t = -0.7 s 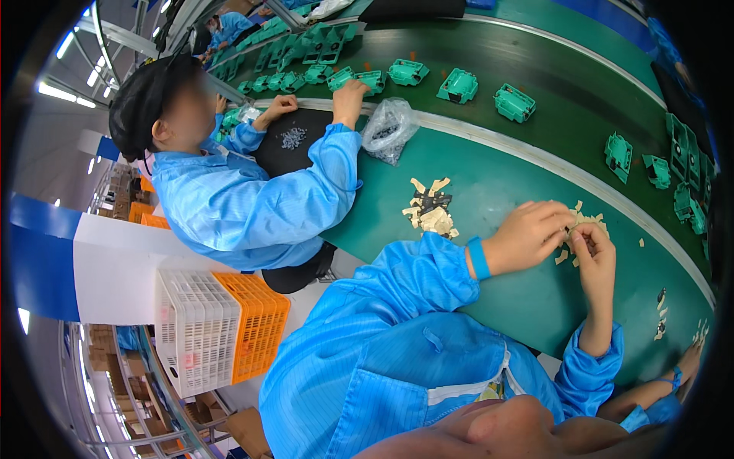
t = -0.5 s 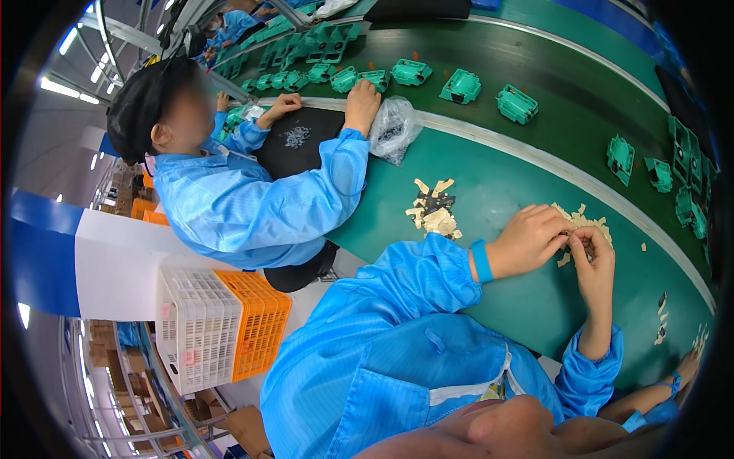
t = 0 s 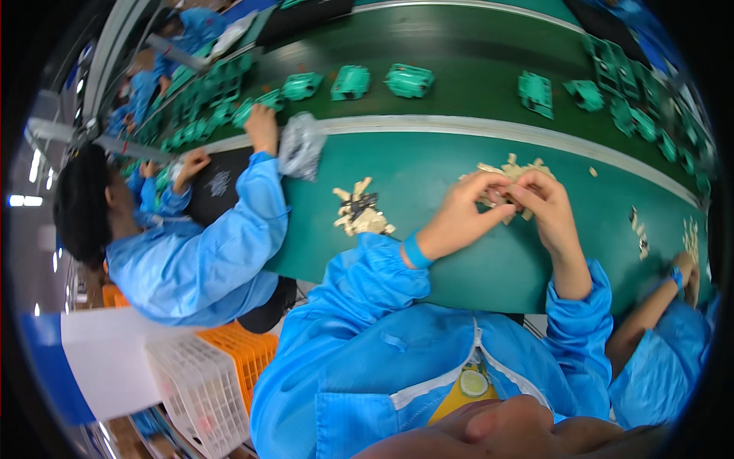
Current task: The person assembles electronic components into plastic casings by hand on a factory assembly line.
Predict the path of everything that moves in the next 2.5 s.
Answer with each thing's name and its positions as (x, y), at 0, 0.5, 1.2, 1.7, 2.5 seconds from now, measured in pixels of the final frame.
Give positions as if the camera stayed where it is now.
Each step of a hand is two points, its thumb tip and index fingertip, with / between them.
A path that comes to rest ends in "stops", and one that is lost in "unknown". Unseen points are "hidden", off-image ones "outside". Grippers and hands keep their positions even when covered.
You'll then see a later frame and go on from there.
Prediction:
small black adhesive pad with cream backing: (509, 189) (505, 189) (509, 195) (521, 204) (532, 186)
left hand: (510, 207)/(509, 187) (498, 185)/(502, 189) (502, 200)/(504, 195) (496, 192)/(498, 190) (500, 189)/(504, 182)
right hand: (516, 190)/(516, 189) (503, 205)/(504, 199) (514, 205)/(515, 201) (526, 208)/(524, 204) (534, 198)/(532, 194)

